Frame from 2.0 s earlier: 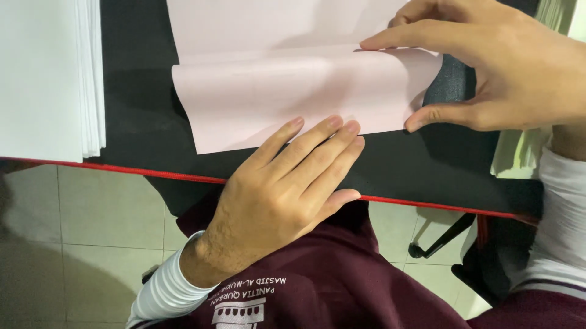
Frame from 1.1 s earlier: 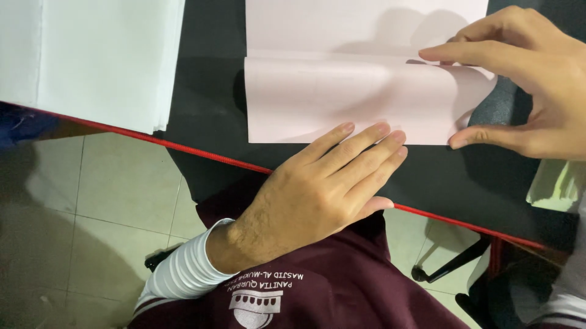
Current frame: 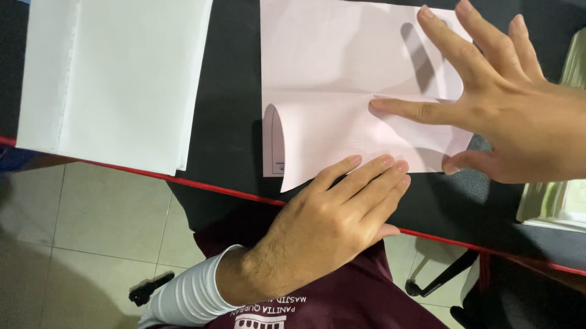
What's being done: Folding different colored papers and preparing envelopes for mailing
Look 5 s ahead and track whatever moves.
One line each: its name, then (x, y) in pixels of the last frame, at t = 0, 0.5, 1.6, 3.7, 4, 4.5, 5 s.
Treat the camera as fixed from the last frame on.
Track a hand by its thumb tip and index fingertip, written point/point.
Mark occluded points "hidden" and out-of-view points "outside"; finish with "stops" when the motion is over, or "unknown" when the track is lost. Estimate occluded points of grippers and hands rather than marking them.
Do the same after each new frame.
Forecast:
pink paper form: (362, 90) (363, 88) (363, 89) (383, 84) (372, 92) (374, 100) (369, 100)
left hand: (392, 229)/(403, 175) (396, 226)/(407, 175) (409, 217)/(406, 156) (399, 194)/(399, 144) (373, 185)/(396, 145) (314, 153)/(342, 113) (278, 154)/(290, 116)
right hand: (459, 164)/(380, 105) (454, 173)/(391, 93) (446, 168)/(458, 103) (475, 159)/(468, 80) (454, 173)/(455, 89) (451, 175)/(451, 96) (451, 173)/(451, 91)

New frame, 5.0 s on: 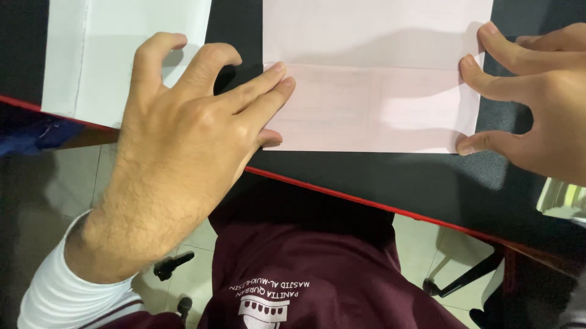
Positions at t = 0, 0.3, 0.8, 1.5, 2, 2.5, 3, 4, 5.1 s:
pink paper form: (371, 69) (373, 71) (358, 69) (364, 63) (377, 62) (380, 57) (383, 49) (444, 118) (410, 96)
left hand: (271, 120)/(283, 78) (263, 132)/(282, 74) (272, 138)/(273, 70) (267, 133)/(275, 71) (268, 133)/(277, 67) (284, 141)/(278, 75) (295, 98)/(285, 113) (318, 131)/(310, 88) (309, 139)/(315, 134)
right hand: (464, 152)/(466, 63) (467, 157)/(468, 62) (403, 179)/(331, 69) (388, 151)/(386, 68) (474, 147)/(492, 65) (464, 138)/(465, 92) (455, 148)/(463, 97) (571, 105)/(564, 88) outside

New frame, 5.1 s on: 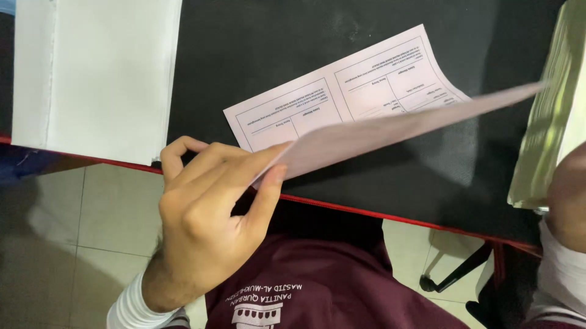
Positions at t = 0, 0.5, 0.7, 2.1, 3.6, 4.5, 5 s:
pink paper form: (366, 114) (338, 106) (337, 100) (326, 94) (315, 108) (305, 113) (295, 116)
left hand: (278, 159)/(282, 155) (285, 140)/(289, 122) (335, 160)/(344, 142) (312, 147)/(317, 123) (277, 160)/(278, 139) (253, 174)/(273, 145) (257, 177)/(270, 154)
right hand: (544, 151)/(537, 99) (384, 157)/(387, 118) (374, 161)/(376, 120) (344, 168)/(330, 100) (337, 155)/(328, 99) (289, 152)/(343, 103) (278, 154)/(364, 123)

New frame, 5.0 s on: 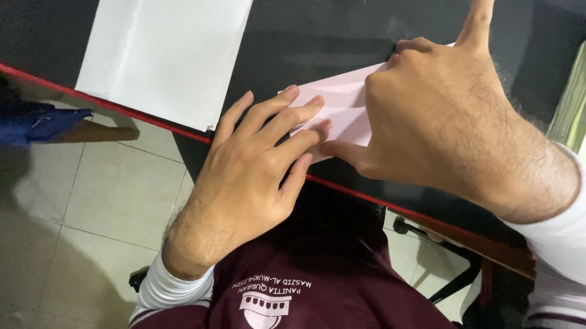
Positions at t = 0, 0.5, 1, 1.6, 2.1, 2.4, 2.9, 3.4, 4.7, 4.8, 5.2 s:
pink paper form: (348, 105) (368, 102) (389, 98) (392, 98) (489, 108) (483, 104) (496, 90) (483, 73) stops
white envelope: hidden hidden hidden outside outside outside outside (418, 146) (400, 154) (398, 158) (396, 145)
left hand: (308, 155)/(323, 136) (304, 154)/(331, 126) (311, 148)/(332, 125) (327, 152)/(324, 62) (393, 130)/(394, 111) (450, 12)/outside outside (386, 195)/(410, 151) (376, 138)/(432, 104) (371, 136)/(419, 102) (392, 62)/(399, 77)
right hand: (322, 140)/(408, 120) (415, 111)/(407, 94) (461, 111)/(436, 66) (476, 132)/(480, 89) (480, 138)/(458, 73) (484, 128)/(459, 129) (506, 107)/(477, 77) (501, 122)/(458, 130) (470, 156)/(450, 122) (465, 148)/(445, 126) (489, 132)/(443, 126)

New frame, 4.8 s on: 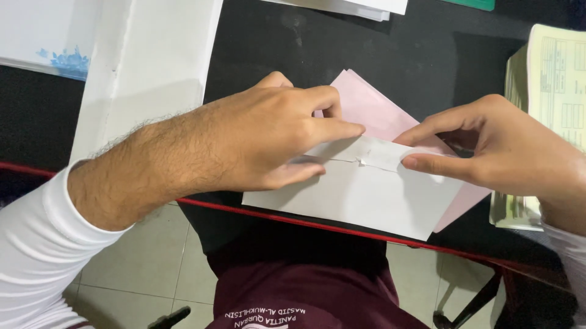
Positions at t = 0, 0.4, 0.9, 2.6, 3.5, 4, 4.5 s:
pink paper form: (380, 117) (380, 117) (380, 117) (469, 109) (416, 170) (421, 184) (423, 182)
white envelope: (355, 185) (350, 174) (367, 187) (334, 178) (331, 192) (338, 195) (345, 200)
left hand: (317, 172)/(350, 138) (318, 109)/(326, 121) (398, 190)/(411, 130) (347, 179)/(368, 168) (365, 199)/(363, 189) (373, 213)/(369, 202) (382, 228)/(378, 212)
right hand: (409, 169)/(391, 150) (420, 154)/(388, 151) (405, 142)/(390, 158) (466, 117)/(446, 88) (410, 141)/(389, 115) (405, 138)/(384, 124) (398, 140)/(382, 122)

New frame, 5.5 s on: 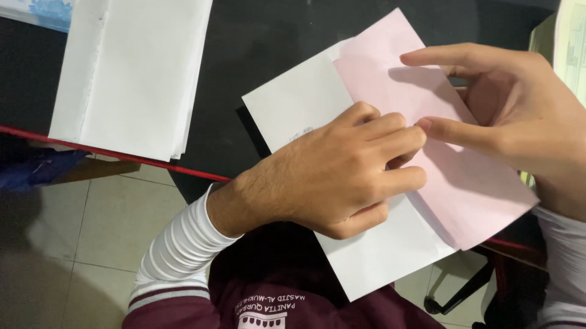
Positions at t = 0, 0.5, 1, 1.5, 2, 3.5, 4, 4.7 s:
pink paper form: (440, 142) (415, 149) (392, 131) (396, 103) (401, 108) hidden (440, 203) (284, 168)
white envelope: (343, 169) (328, 164) (313, 152) (315, 142) (321, 136) (348, 126) (376, 148) (277, 213)
left hand: (385, 200)/(398, 181) (384, 170)/(380, 155) (370, 166)/(367, 154) (383, 172)/(366, 163) (393, 162)/(380, 154) (420, 199)/(407, 196) (369, 144)/(324, 22) (173, 195)/(187, 177)
right hand: (416, 125)/(404, 65) (413, 137)/(431, 86) (399, 139)/(428, 94) (413, 115)/(418, 85) (408, 128)/(414, 99) (397, 159)/(405, 179) (413, 174)/(391, 169) (358, 180)/(346, 136)

